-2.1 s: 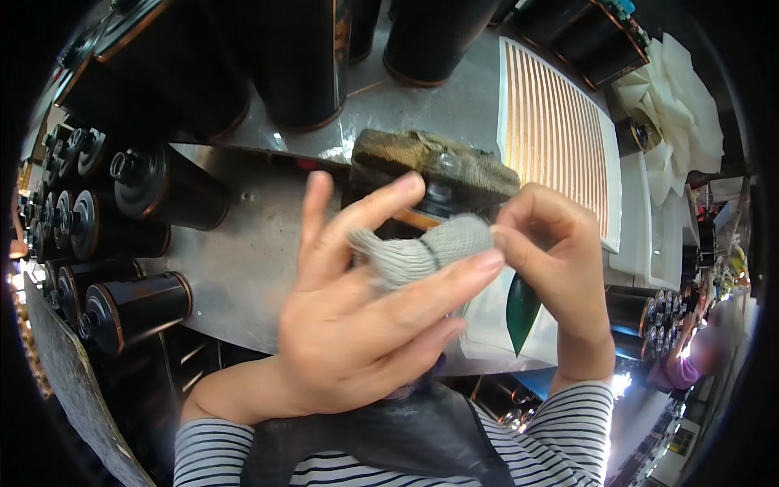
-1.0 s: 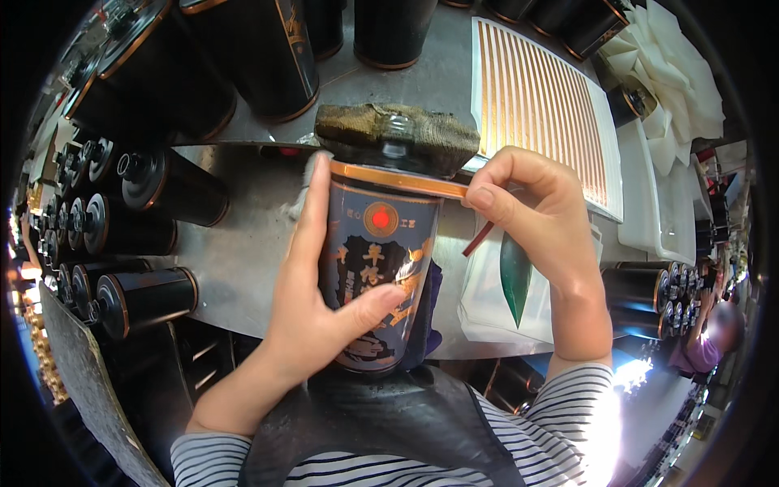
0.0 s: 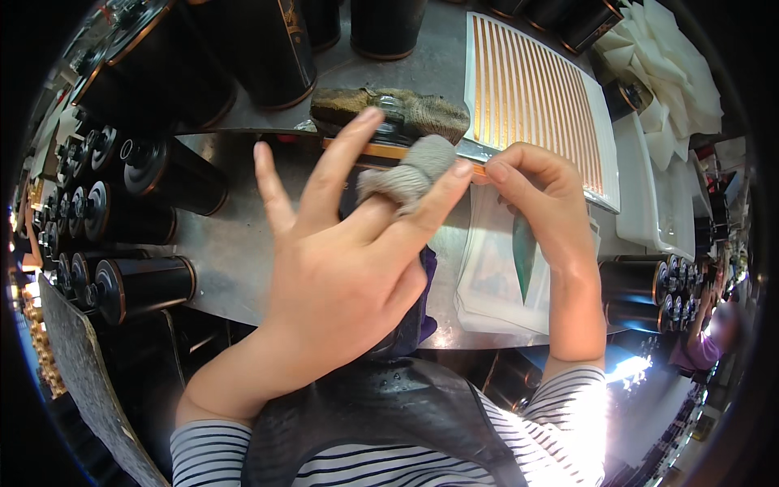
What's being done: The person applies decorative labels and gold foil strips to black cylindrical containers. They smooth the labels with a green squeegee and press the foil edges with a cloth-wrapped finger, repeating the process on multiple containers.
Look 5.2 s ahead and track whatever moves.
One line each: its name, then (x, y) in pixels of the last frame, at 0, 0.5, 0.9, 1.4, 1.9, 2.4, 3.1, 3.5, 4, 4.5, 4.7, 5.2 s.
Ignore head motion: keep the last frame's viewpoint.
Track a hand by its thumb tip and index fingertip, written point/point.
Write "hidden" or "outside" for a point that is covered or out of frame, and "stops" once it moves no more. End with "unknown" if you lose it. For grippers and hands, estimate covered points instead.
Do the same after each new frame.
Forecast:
black bottle with gold decoration: (380, 243) (392, 234) (378, 234) (377, 251) (385, 232) (368, 231) (370, 239) (369, 241) (358, 231) (356, 235) (367, 229) (378, 286)
gold foil strip: (387, 152) (427, 159) (393, 149) (390, 146) (407, 152) (388, 146) (412, 152) (415, 154) (391, 148) (349, 144) (387, 142) (402, 150)
green squeegee: (523, 256) (518, 257) (502, 251) (507, 250) (488, 251) (477, 245) (512, 303) (514, 302) (538, 242) (382, 119) (482, 148) (496, 220)
left hand: (383, 239)/(455, 179) (375, 251)/(387, 144) (421, 284)/(330, 144) (382, 227)/(460, 174) (369, 251)/(359, 142) (398, 252)/(311, 134) (359, 127)/(365, 134) (383, 153)/(365, 140) (378, 237)/(320, 143) (389, 247)/(320, 138) (382, 242)/(325, 134) (402, 238)/(472, 207)
right hand: (485, 168)/(483, 178) (483, 170)/(483, 178) (466, 162)/(472, 173) (478, 150)/(466, 164) (449, 158)/(454, 168) (450, 154)/(452, 162) (510, 261)/(512, 225) (508, 261)/(515, 226) (547, 223)/(541, 212) (406, 132)/(395, 61) (486, 152)/(491, 84) (513, 207)/(520, 183)

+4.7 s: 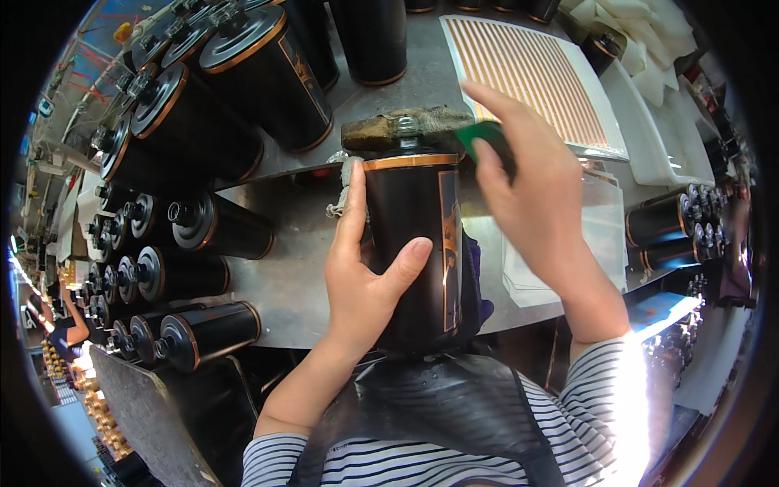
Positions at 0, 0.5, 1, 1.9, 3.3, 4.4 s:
black bottle with gold decoration: (411, 237) (433, 283) (416, 254) (439, 250) (439, 250) (412, 275)
gold foil strip: (411, 161) (424, 164) (423, 163) (440, 161) hidden hidden
gold foil strip: hidden hidden hidden (594, 233) (425, 338) (428, 337)
green squeegee: (487, 144) (518, 201) (448, 239) hidden (485, 375) (482, 366)
left hand: (428, 243)/(355, 166) (443, 237)/(493, 195) (398, 239)/(362, 164) (544, 326)/(549, 321) (392, 345)/(380, 346) (400, 328)/(374, 275)
right hand: (491, 146)/(478, 91) (529, 186)/(529, 162) (444, 255)/(445, 219) (569, 327)/(582, 312) (454, 336)/(465, 330) (454, 334)/(473, 323)

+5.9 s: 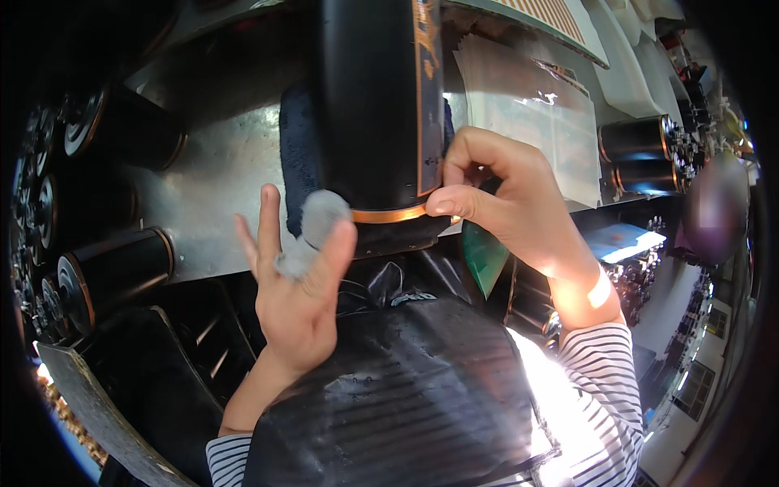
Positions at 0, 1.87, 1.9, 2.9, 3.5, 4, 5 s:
black bottle with gold decoration: (380, 97) (379, 97) (379, 96) (385, 108) (388, 109) (388, 86) (394, 109)
gold foil strip: (387, 215) (401, 219) (400, 219) (373, 219) (376, 219) (449, 201) (377, 223)
green squeegee: (483, 253) (509, 253) (512, 252) (492, 261) (491, 261) (515, 263) (495, 263)
left hand: (334, 261)/(350, 219) (405, 242)/(439, 210) (411, 238)/(445, 201) (338, 228)/(300, 165) (368, 205)/(300, 128) (408, 214)/(431, 162) (344, 249)/(323, 192)
right hand: (426, 196)/(455, 190) (456, 186)/(449, 192) (459, 185)/(449, 191) (431, 205)/(442, 202) (432, 209)/(442, 198) (461, 190)/(448, 187) (433, 215)/(443, 207)

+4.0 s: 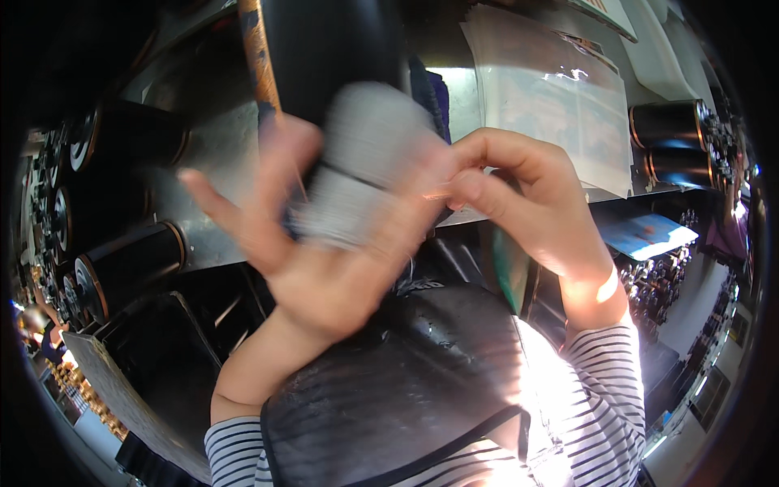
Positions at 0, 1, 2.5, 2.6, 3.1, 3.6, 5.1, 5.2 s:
black bottle with gold decoration: (329, 73) (336, 103) (342, 63) (340, 65) (323, 80) (348, 67) (337, 75) (335, 69)
gold foil strip: (436, 195) (355, 219) (376, 210) (393, 202) (362, 216) (375, 204) (357, 204) (363, 202)
green squeegee: (511, 270) (486, 270) (503, 272) (500, 272) (529, 223) (460, 204) (426, 246) (438, 233)
left hand: (395, 207)/(403, 153) (330, 244)/(299, 188) (402, 212)/(277, 46) (384, 212)/(275, 45) (367, 208)/(241, 66) (378, 180)/(345, 42) (281, 235)/(248, 159) (310, 274)/(300, 206)
right hand: (449, 183)/(437, 178) (414, 212)/(429, 201) (433, 194)/(444, 195) (432, 197)/(442, 198) (482, 121)/(463, 130) (457, 192)/(466, 167) (439, 292)/(408, 285) (450, 289)/(430, 279)

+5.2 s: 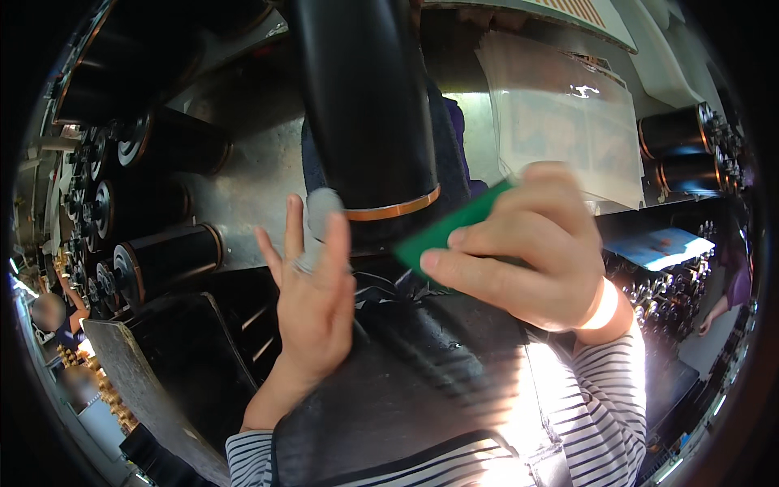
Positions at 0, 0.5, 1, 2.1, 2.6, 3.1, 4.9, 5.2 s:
black bottle with gold decoration: (369, 97) (351, 73) (274, 224) (142, 434) (138, 443) (139, 431) hidden hidden
gold foil strip: hidden outside (239, 179) hidden hidden hidden hidden hidden
gold foil strip: (392, 209) (386, 212) (390, 339) hidden hidden hidden hidden hidden
green squeegee: (453, 231) (584, 137) (548, 92) (558, 60) (582, 58) (658, 142) (632, 190) (604, 187)
plain black bottle: hidden hidden hidden hidden hidden hidden (123, 240) (335, 114)
translucent cover sheet: (564, 119) (564, 119) (564, 119) hidden hidden hidden (599, 118) (601, 110)
left hand: (344, 271)/(339, 210) (366, 73)/outside (187, 128)/(171, 134) (120, 448)/(118, 457) (121, 454)/(121, 460) (113, 437)/(109, 445) (20, 252)/(20, 227) outside/(253, 6)
right hand: (463, 281)/(445, 267) (575, 149)/(584, 127) (559, 88)/(555, 67) (553, 26)/(546, 16) (601, 49)/(591, 38) (661, 130)/(664, 110) (644, 155)/(646, 158) (603, 146)/(636, 121)

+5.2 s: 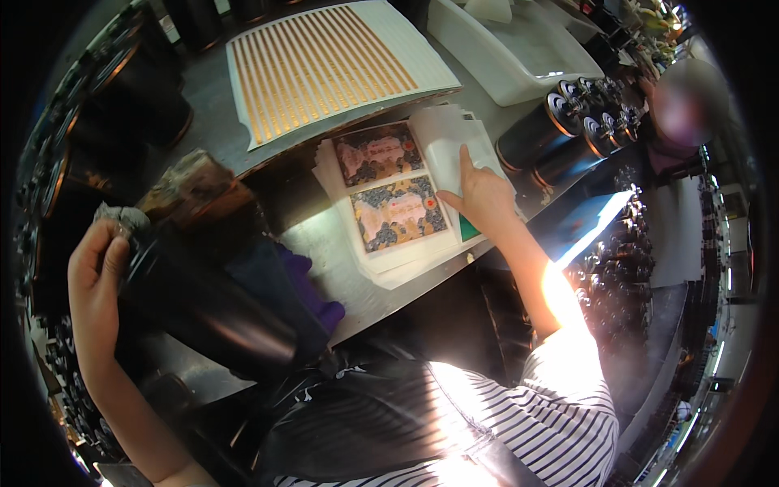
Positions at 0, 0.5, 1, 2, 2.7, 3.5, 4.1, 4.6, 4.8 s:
green squeegee: (469, 226) (477, 210) (550, 15) (447, 0) (520, 16) (447, 166) (419, 181) (440, 271) (285, 341)
plain black bottle: (207, 304) (216, 290) (207, 275) (203, 283) (207, 287) (213, 295) (214, 286) (209, 291) (188, 304)
translucent cover sheet: (448, 152) (463, 144) outside hidden hidden hidden hidden hidden hidden
decorative label decal: (379, 153) (379, 153) (379, 153) (379, 153) (379, 153) (379, 153) (367, 148) (301, 241) (221, 341)
left hand: (126, 233)/(129, 241) (157, 200)/(156, 191) (167, 216)/(156, 213) (164, 220)/(156, 217) (161, 224)/(150, 229) (143, 201)/(141, 195) (214, 311)/(195, 258) (208, 302)/(154, 252) (113, 343)/(175, 278)
right hand: (454, 192)/(481, 147) (469, 169)/(478, 158) outside outside outside/(501, 1) (413, 153)/(417, 119) (404, 140)/(399, 130) (317, 185)/(345, 180) (155, 274)/(206, 267)

